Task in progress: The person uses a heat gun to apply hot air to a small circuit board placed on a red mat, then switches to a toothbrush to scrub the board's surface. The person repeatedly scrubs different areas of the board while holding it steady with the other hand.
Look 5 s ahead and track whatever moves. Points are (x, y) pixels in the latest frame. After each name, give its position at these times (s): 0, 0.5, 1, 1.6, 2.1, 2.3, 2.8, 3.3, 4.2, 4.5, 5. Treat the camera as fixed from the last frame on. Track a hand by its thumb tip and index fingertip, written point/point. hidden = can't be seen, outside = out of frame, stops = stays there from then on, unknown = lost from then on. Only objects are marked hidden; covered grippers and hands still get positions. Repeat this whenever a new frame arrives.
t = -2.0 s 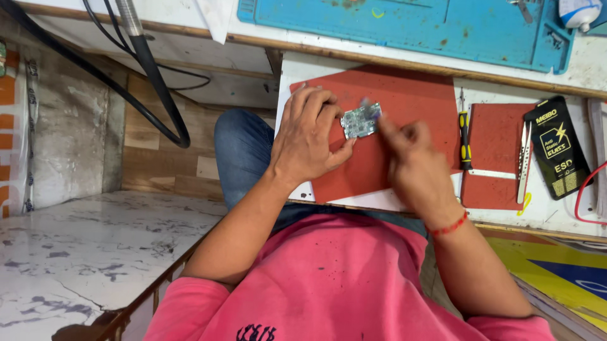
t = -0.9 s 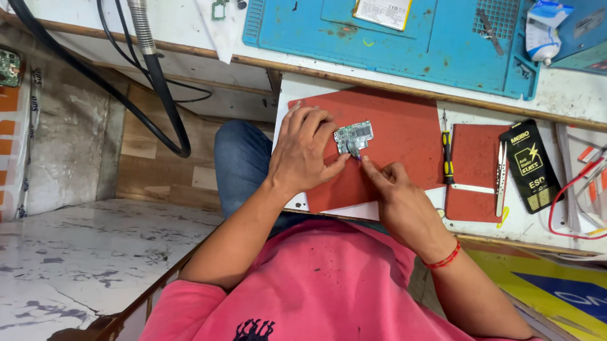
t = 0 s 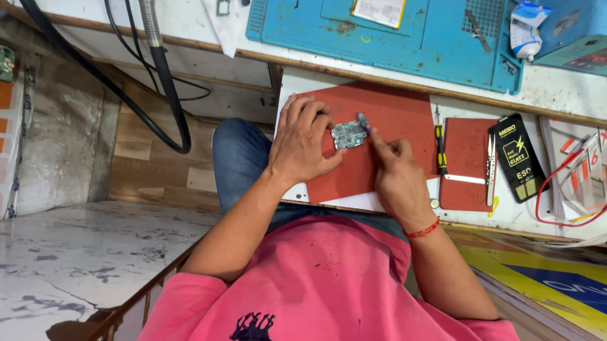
purple toothbrush: (366, 127) (365, 124) (356, 138) (357, 133) (362, 126) (351, 138) (353, 133) (362, 138) (353, 143) (356, 150) (367, 170)
left hand: (342, 152)/(330, 128) (344, 151)/(329, 127) (344, 148)/(329, 127) (342, 147)/(329, 124) (342, 148)/(329, 126) (341, 149)/(329, 126) (341, 149)/(332, 121) (346, 150)/(334, 123) (347, 153)/(332, 125) (347, 156)/(332, 127) (354, 149)/(337, 114)

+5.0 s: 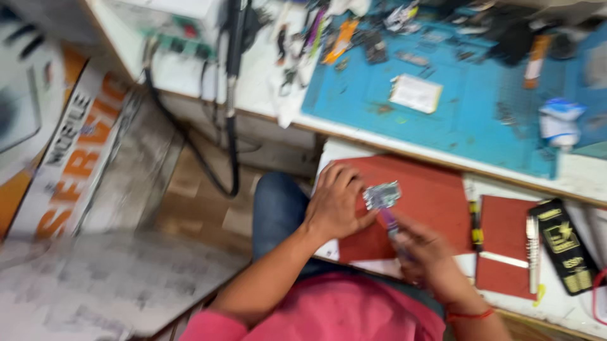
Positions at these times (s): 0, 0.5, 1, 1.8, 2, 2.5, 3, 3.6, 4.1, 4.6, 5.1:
purple toothbrush: (391, 224) (501, 207) (442, 204) (378, 200) (385, 205) (388, 201) (382, 199) (396, 180) (382, 197) stops
left hand: (380, 203)/(367, 168) (377, 206)/(368, 178) (372, 210)/(363, 187) (378, 208)/(368, 179) (377, 210)/(367, 182) (375, 208)/(366, 181) (376, 204)/(368, 174) (375, 204)/(366, 175) (375, 203)/(369, 177) (374, 202)/(367, 175) (372, 204)/(364, 179)
right hand: (395, 220)/(384, 190) (528, 202)/(521, 199) unknown

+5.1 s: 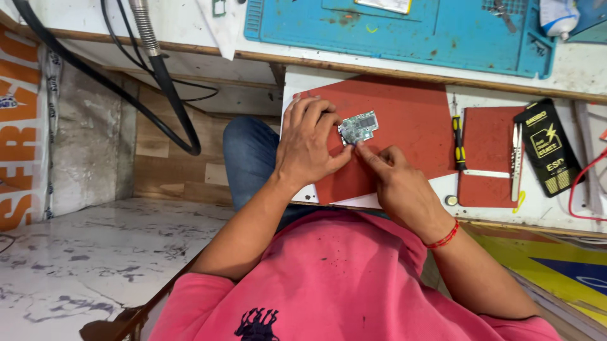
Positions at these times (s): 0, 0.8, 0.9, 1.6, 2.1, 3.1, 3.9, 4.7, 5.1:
purple toothbrush: (356, 140) (376, 154) (452, 113) (370, 138) (369, 137) (373, 131) (372, 125) (354, 142) (367, 118)
right hand: (388, 168)/(366, 138) (393, 150)/(381, 123) (451, 140)/(449, 109) (393, 171)/(373, 136) (394, 161)/(375, 134) (392, 159)/(376, 133) (391, 165)/(373, 137) (387, 162)/(366, 133) (386, 162)/(366, 134)

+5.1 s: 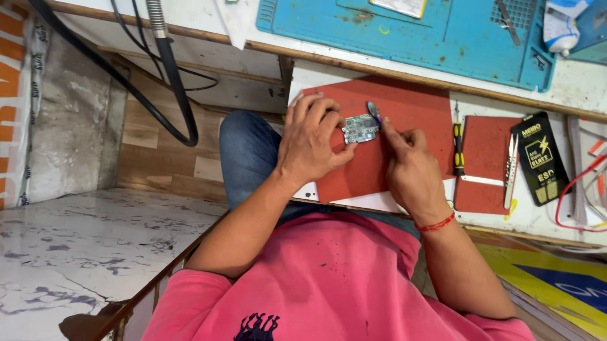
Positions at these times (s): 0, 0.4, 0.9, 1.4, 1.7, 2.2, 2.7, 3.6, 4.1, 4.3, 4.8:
purple toothbrush: (377, 117) (363, 134) (365, 133) (364, 136) (370, 136) (368, 140) (372, 135) (371, 132) (373, 127) (383, 128) (378, 162)
small circuit board: (360, 128) (363, 127) (362, 128) (366, 124) (366, 127) (366, 132) (369, 129) (366, 127) (364, 127) (367, 127) (374, 130)
left hand: (356, 146)/(342, 124) (352, 145)/(338, 124) (356, 144)/(346, 115) (354, 145)/(345, 116) (357, 144)/(347, 114) (360, 147)/(347, 115) (362, 145)/(347, 118) (359, 144)/(347, 115) (359, 143)/(346, 111) (359, 144)/(346, 112) (363, 154)/(351, 117)
right hand: (393, 163)/(375, 133) (389, 159)/(370, 130) (391, 162)/(372, 130) (390, 166)/(371, 135) (392, 166)/(373, 133) (394, 170)/(376, 136) (395, 164)/(378, 133) (388, 158)/(375, 132) (392, 159)/(376, 130) (394, 157)/(381, 130) (388, 167)/(371, 144)

